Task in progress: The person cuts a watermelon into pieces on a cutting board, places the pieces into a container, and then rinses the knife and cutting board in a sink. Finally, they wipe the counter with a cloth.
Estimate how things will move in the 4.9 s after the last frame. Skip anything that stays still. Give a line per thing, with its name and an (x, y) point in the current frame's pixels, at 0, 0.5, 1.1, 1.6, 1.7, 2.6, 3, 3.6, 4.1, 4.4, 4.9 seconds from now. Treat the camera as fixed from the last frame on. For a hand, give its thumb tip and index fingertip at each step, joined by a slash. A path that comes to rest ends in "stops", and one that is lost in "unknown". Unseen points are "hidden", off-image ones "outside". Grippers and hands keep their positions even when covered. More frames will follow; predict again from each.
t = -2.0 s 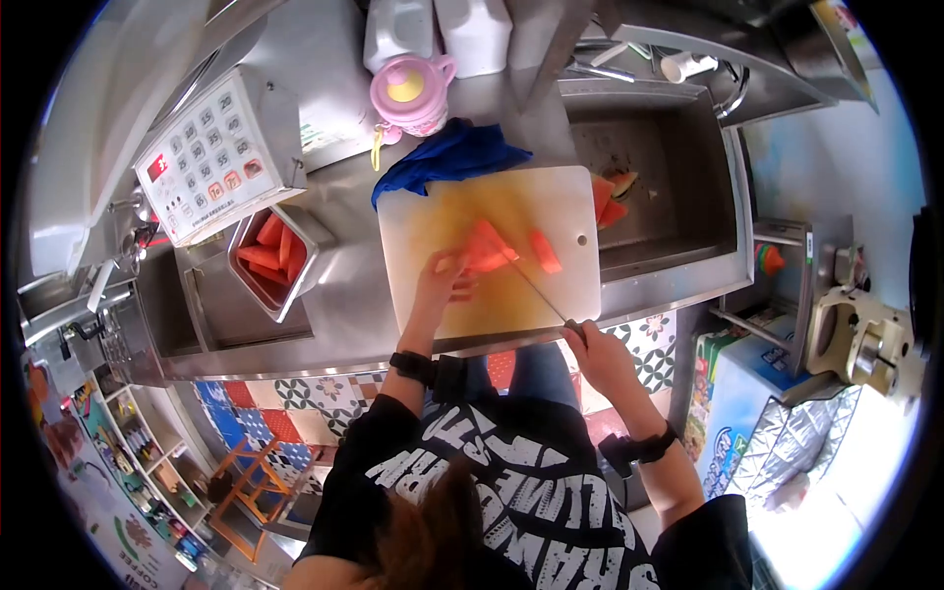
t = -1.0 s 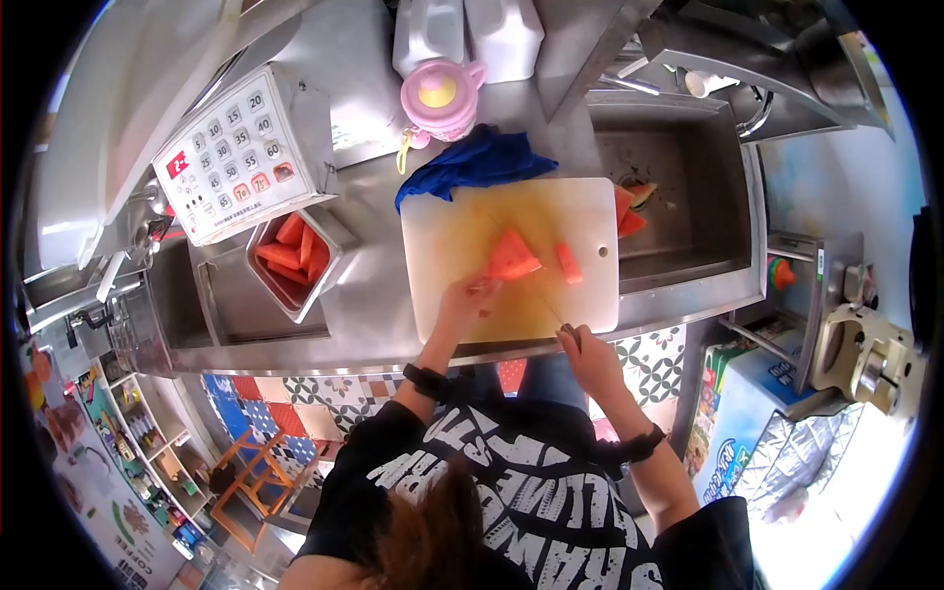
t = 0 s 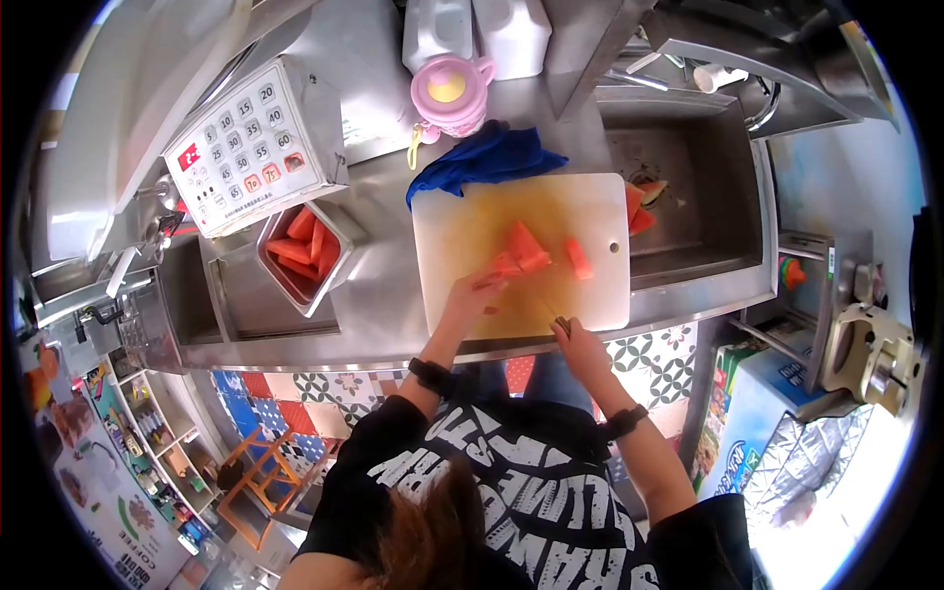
kitchen knife with dark handle: (544, 302) (561, 303) (562, 315) (536, 293) (537, 293) (534, 298) (491, 298) (333, 302) (664, 281) (646, 305) (606, 290)
large red watermelon wedge: (521, 252) (526, 255) (480, 254) (483, 260) (485, 261) (491, 255) (450, 257) (303, 247) (304, 237) stops
small red watermelon wedge: (578, 258) (578, 258) (578, 258) (578, 258) (578, 258) (578, 258) (578, 258) (578, 258) (578, 258) (569, 266) (522, 250)
left hand: (500, 282)/(498, 268) (520, 274)/(533, 233) (492, 282)/(496, 237) (466, 295)/(465, 264) (477, 303)/(473, 274) (524, 271)/(484, 239) (468, 268)/(427, 249) (280, 249)/(268, 249) (581, 272)/(570, 239) (566, 274)/(562, 255) (521, 264)/(520, 232)
right hand: (554, 327)/(569, 334) (594, 365)/(599, 377) (586, 360)/(580, 384) (556, 330)/(551, 355) (561, 331)/(555, 358) (556, 329)/(554, 355) (510, 332)/(520, 360) (367, 329)/(398, 363) (660, 358)/(659, 370) (643, 362)/(641, 371) (611, 355)/(613, 354)

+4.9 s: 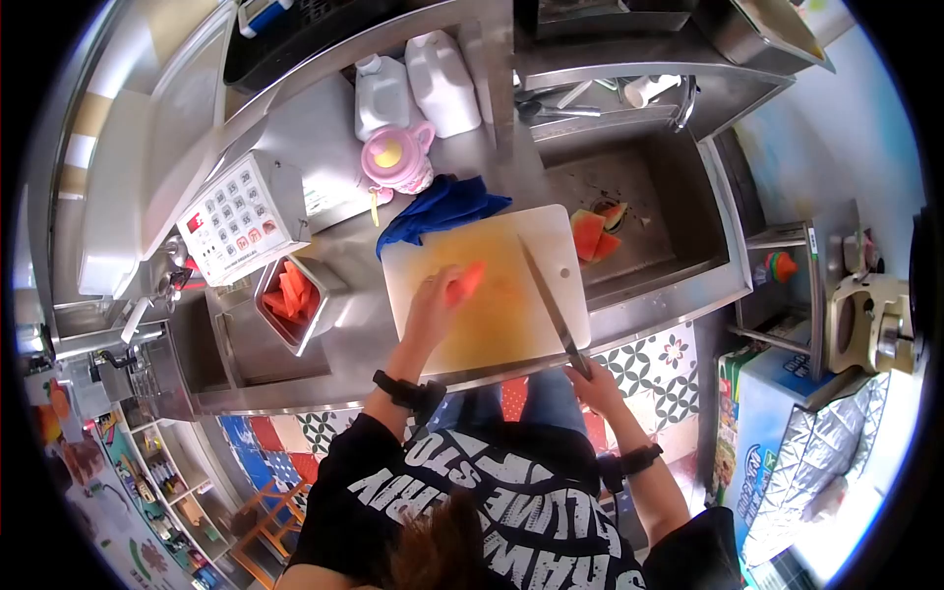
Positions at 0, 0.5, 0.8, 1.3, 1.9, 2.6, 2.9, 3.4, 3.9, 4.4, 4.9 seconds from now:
kitchen knife with dark handle: (555, 311) (546, 313) (543, 311) (520, 322) (508, 316) (562, 285) (563, 280) (539, 275) (508, 267) stops
small red watermelon wedge: (466, 283) (482, 301) (482, 298) (474, 297) (470, 303) (481, 296) (404, 329) (286, 317) (272, 331) hidden hidden
left hand: (465, 295)/(459, 267) (476, 294)/(467, 269) (483, 313)/(466, 282) (477, 315)/(457, 288) (454, 311)/(460, 305) (484, 308)/(472, 299) (384, 340)/(392, 328) (297, 323)/(289, 311) (381, 282)/(407, 287) (606, 180)/(622, 183) (667, 143)/(672, 145)
right hand: (566, 371)/(571, 370) (561, 365)/(569, 366) (557, 361)/(565, 365) (536, 364)/(546, 373) (528, 360)/(542, 369) (565, 334)/(573, 347) (568, 337)/(576, 347) (545, 326)/(562, 318) (518, 329)/(521, 310) (682, 111)/(681, 106) (675, 93)/(676, 93)

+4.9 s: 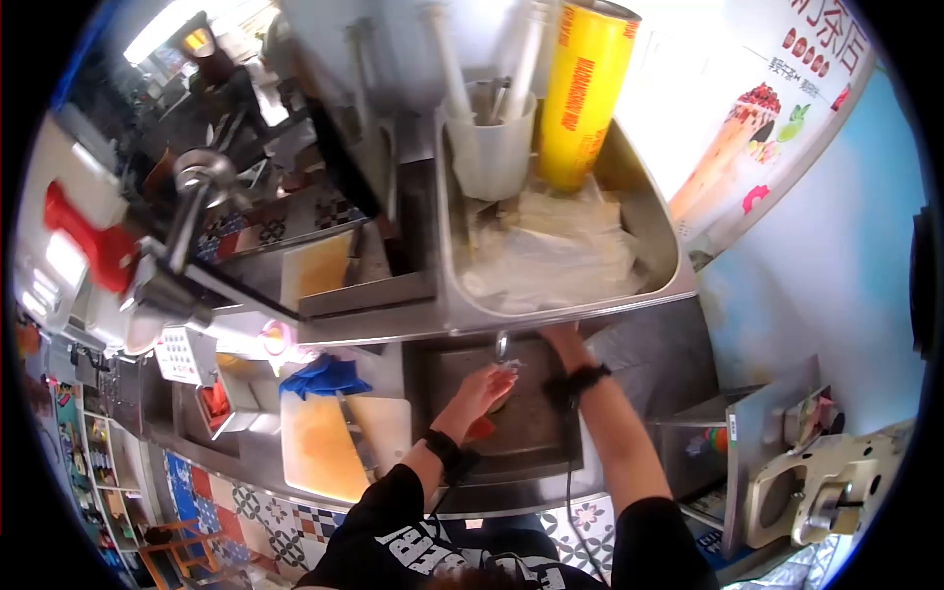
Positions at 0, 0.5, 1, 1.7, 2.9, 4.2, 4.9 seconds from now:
kitchen knife with dark handle: (358, 438) (358, 438) (362, 442) (480, 369) (494, 419) (518, 352) (524, 350)
white yellow-stained cutting board: (345, 445) (345, 445) (345, 445) (366, 443) (389, 438) (462, 413) (485, 377)
left hand: (497, 365)/(507, 366) (492, 367)/(500, 363) (355, 435)/(353, 417) (284, 455)/(286, 467) (317, 461)/(313, 470) (424, 425)/(434, 424) (501, 385)/(503, 381)
right hand: (533, 307)/(541, 304) (435, 479)/(434, 470) (378, 486)/(384, 469) (509, 379)/(513, 376) (532, 450)/(546, 453) (512, 369)/(525, 348) (511, 349)/(519, 354)

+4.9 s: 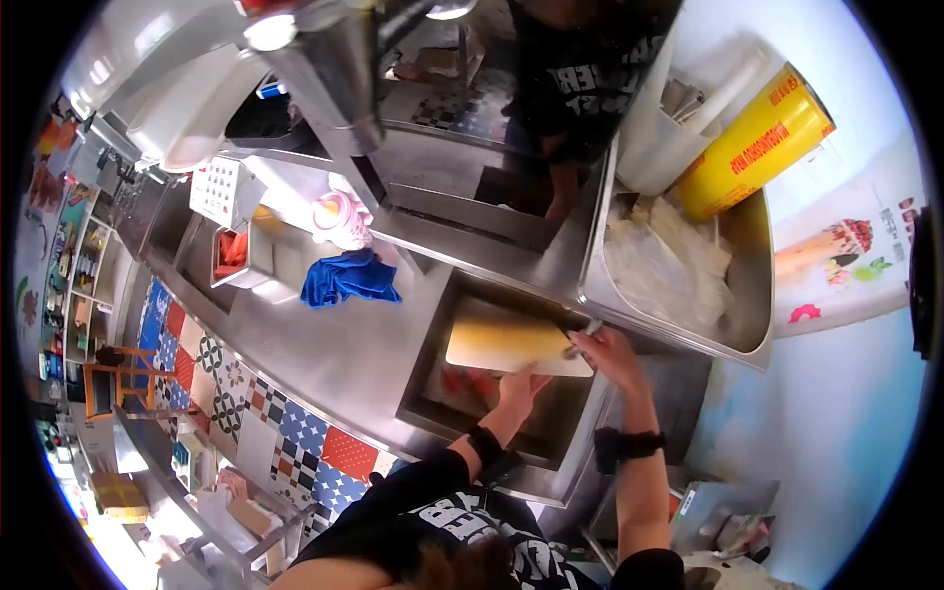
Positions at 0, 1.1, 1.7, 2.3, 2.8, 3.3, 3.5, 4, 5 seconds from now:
kitchen knife with dark handle: (581, 339) hidden hidden (560, 494) (554, 365) (576, 384) (650, 483) (284, 446) (278, 134)
white yellow-stained cutting board: (513, 342) (549, 406) (544, 415) (532, 381) (466, 397) (459, 395) (484, 384) (473, 364) (315, 418)
left hand: (534, 360)/(536, 357) (540, 361)/(532, 373) (522, 379)/(519, 394) (531, 392)/(524, 405) (454, 412)/(454, 419) (442, 404)/(448, 409) (465, 396)/(475, 399) (477, 385)/(480, 372) (271, 490)/(278, 481)
right hand: (573, 333)/(574, 341) (472, 386)/(477, 378) (497, 432)/(500, 423) (555, 512)/(568, 503) (600, 382)/(606, 379) (606, 437)/(589, 430) (657, 503)/(664, 493) outside (603, 367)/(601, 347)

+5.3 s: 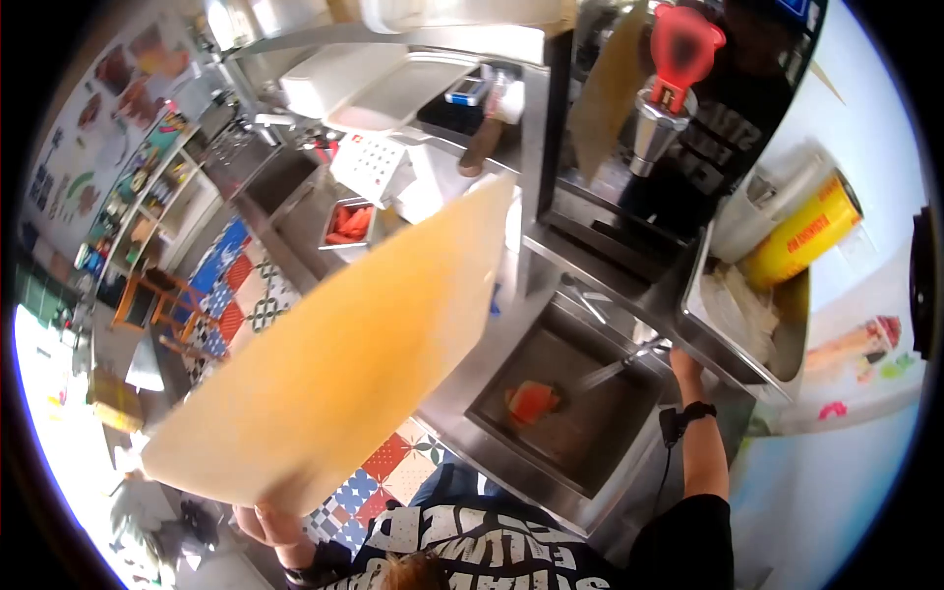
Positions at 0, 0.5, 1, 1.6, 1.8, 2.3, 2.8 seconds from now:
white yellow-stained cutting board: (351, 361) (461, 245) (596, 164) (614, 217) stops
blue cloth: (453, 284) (453, 284) (453, 284) (441, 278) (376, 296) (444, 400) (471, 317)
left hand: (247, 501)/(249, 462) (414, 385)/(409, 364) (529, 227)/(506, 188) (252, 400)/(252, 394) (255, 393)/(255, 386) (310, 363)/(313, 355) (317, 377)/(320, 368)
right hand: (675, 337)/(686, 326) (679, 355)/(691, 343) (590, 429)/(593, 419) (420, 270)/(444, 263) (357, 314)/(360, 290) (429, 410)/(437, 386) (470, 293)/(473, 281)

